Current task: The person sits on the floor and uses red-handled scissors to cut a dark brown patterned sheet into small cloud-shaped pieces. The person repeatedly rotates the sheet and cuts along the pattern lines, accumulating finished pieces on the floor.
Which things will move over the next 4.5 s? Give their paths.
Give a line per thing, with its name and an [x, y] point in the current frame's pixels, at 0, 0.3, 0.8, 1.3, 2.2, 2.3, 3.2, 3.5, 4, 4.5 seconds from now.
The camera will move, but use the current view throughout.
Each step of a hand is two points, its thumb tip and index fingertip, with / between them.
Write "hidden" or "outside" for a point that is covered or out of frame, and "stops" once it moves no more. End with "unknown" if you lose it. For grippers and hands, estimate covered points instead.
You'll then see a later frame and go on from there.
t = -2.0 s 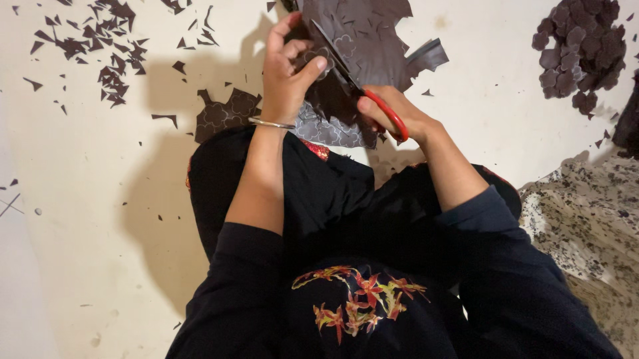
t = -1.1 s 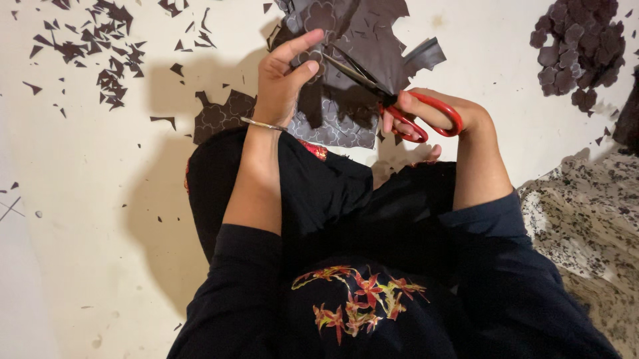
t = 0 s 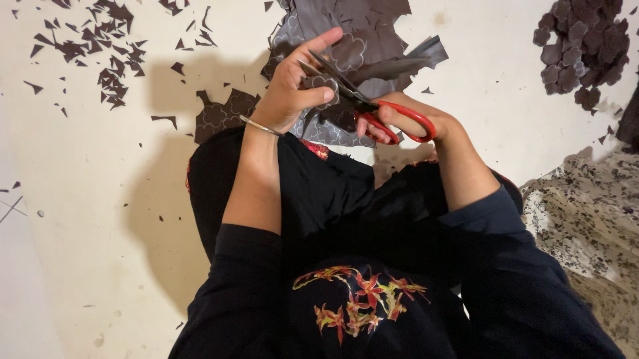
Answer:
red-handled scissors: [365, 104] [364, 103] [364, 106] [363, 106] [402, 54] [399, 56] [455, 171] [403, 220] [396, 255] [392, 275]
dark brown patterned sheet: [344, 60] [345, 58] [348, 65] [347, 66] [326, 32] [322, 25] [276, 74] stops
small brown cloud-shaped piece: hidden hidden hidden hidden [319, 68] [316, 59] [378, 158] [380, 181] [381, 216] [377, 233]
left hand: [332, 96]/[336, 35] [331, 93]/[333, 34] [332, 99]/[341, 43] [328, 102]/[340, 46] [326, 73]/[297, 9] [328, 61]/[301, 6] [377, 166]/[370, 149] [387, 193]/[385, 169] [388, 230]/[385, 205] [384, 247]/[383, 221]
right hand: [387, 108]/[364, 135] [387, 104]/[364, 135] [392, 108]/[366, 142] [390, 113]/[378, 142] [392, 77]/[377, 84] [372, 84]/[374, 81] [412, 194]/[411, 171] [398, 261]/[374, 212] [400, 310]/[370, 249] [408, 329]/[374, 271]

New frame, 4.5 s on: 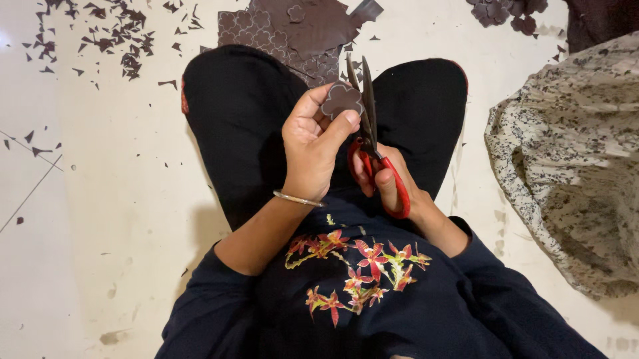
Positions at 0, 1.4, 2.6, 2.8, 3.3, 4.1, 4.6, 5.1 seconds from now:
red-handled scissors: [370, 148] [359, 137] outside [342, 7] [330, 32] stops
small brown cloud-shaped piece: [342, 101] [333, 87] [320, 18] [314, 29] [297, 28] [297, 26] stops
left hand: [352, 113]/[346, 89] [342, 98]/[336, 77] [318, 23]/[317, 13] [310, 25]/[310, 22] [301, 20]/[299, 15] [302, 17]/[297, 13] stops
right hand: [391, 178]/[362, 172] [384, 163]/[351, 164] [330, 15]/[334, 16] [322, 23]/[327, 27] [327, 30]/[328, 57] [325, 30]/[327, 62] [328, 28]/[331, 62] [335, 22]/[337, 64]

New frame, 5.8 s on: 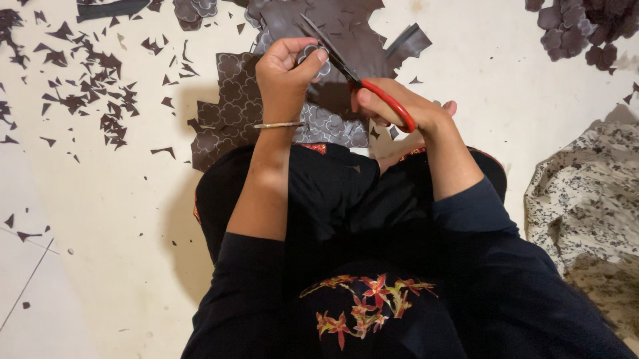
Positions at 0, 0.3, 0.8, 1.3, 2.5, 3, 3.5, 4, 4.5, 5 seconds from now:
red-handled scissors: [355, 82] [359, 73] [375, 48] [380, 40] [454, 11] [425, 16] [411, 22] [425, 18] [346, 81] [350, 76]
dark brown patterned sheet: [243, 90] [243, 90] [243, 90] [243, 92] [358, 27] [340, 24] [329, 14] [308, 14] [245, 0] [284, 8]
left hand: [320, 52]/[314, 42] [322, 50]/[316, 40] [232, 24]/[211, 11] [273, 61]/[268, 38] [321, 74]/[322, 62] [293, 66]/[297, 52] [308, 56]/[308, 37] [299, 50]/[298, 49] [287, 32]/[265, 15] [321, 47]/[317, 40]
right hand: [363, 93]/[362, 114] [369, 76]/[360, 108] [377, 48]/[358, 80] [381, 39]/[362, 72] [416, 20]/[423, 26] [388, 41]/[389, 42] [376, 54]/[373, 44] [387, 38]/[394, 32] [351, 99]/[340, 102] [366, 97]/[339, 101]

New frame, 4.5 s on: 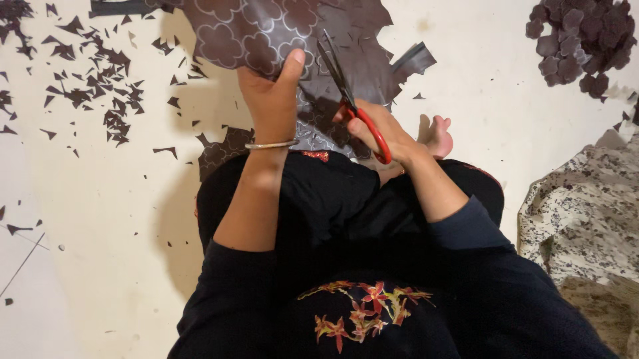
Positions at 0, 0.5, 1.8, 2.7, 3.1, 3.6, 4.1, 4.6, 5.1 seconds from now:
red-handled scissors: [350, 104] [355, 100] [360, 100] [363, 98] [372, 102] [365, 107] [369, 117] [369, 107] [366, 103]
dark brown patterned sheet: [260, 28] [296, 35] [298, 37] [297, 38] [312, 40] [321, 46] [333, 54] [337, 50] [342, 48]
left hand: [296, 55]/[275, 36] [328, 70]/[324, 63] [332, 76]/[322, 61] [334, 72]/[330, 64] [325, 83]/[308, 53] [323, 88]/[311, 52] [322, 99]/[319, 69] [327, 76]/[312, 35] [324, 64]/[311, 37]
right hand: [355, 123]/[343, 122] [371, 124]/[342, 121] [393, 122]/[359, 132] [395, 120]/[364, 125] [401, 119]/[385, 131] [399, 129]/[364, 137] [403, 132]/[376, 146] [395, 127]/[378, 137] [385, 120]/[371, 130]

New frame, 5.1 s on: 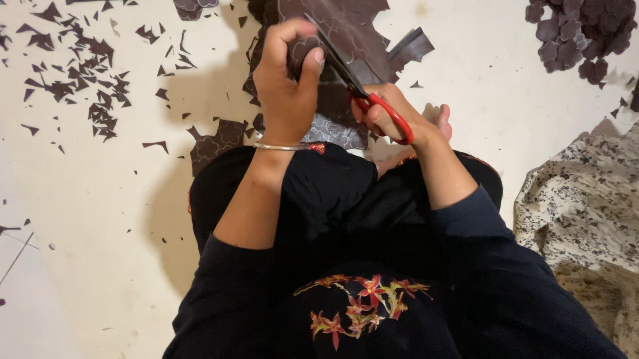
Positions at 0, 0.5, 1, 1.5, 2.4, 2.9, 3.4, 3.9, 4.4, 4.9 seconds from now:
red-handled scissors: [360, 94] [351, 94] [351, 94] [353, 100] [390, 64] [404, 48] [432, 43] [386, 59] [348, 92] [345, 87]
dark brown patterned sheet: [334, 38] [324, 38] [324, 38] [328, 42] [289, 36] [318, 43] [336, 45] [258, 37] [228, 22] [253, 29]
left hand: [317, 54]/[302, 26] [327, 65]/[293, 4] [328, 62]/outside [331, 70]/[299, 1] [247, 50]/outside [288, 68]/outside [358, 100]/[354, 103] [289, 51]/[282, 37] [279, 49]/[284, 44] [310, 63]/[309, 56]
right hand: [380, 112]/[366, 121] [382, 107]/[348, 125] [390, 110]/[357, 127] [396, 111]/[355, 132] [388, 105]/[376, 100] [364, 79]/[379, 77] [384, 58]/[399, 57] [360, 88]/[368, 72] [346, 117]/[342, 108] [350, 113]/[339, 106]

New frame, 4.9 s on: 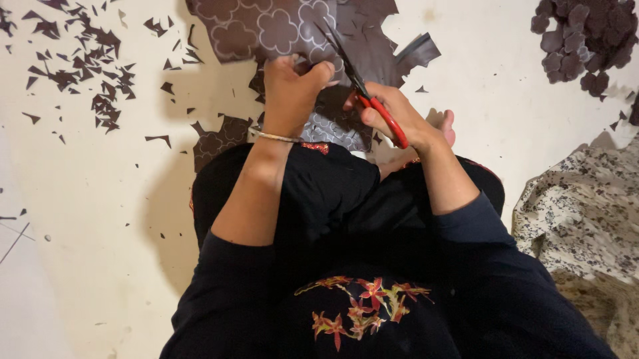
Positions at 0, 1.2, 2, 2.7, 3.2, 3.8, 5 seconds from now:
red-handled scissors: [360, 90] [361, 94] [363, 93] [375, 96] [377, 94] [368, 101] [362, 99]
dark brown patterned sheet: [272, 28] [279, 26] [276, 27] [295, 25] [325, 32] [329, 37] [328, 38]
left hand: [328, 64]/[327, 58] [336, 63]/[334, 60] [333, 62]/[328, 47] [332, 73]/[332, 72] [321, 69]/[299, 19] [325, 66]/[310, 9] [329, 70]/outside
right hand: [366, 117]/[352, 108] [382, 110]/[355, 120] [392, 113]/[364, 123] [395, 119]/[387, 119] [397, 121]/[398, 123] [402, 114]/[370, 134] [402, 113]/[363, 134]

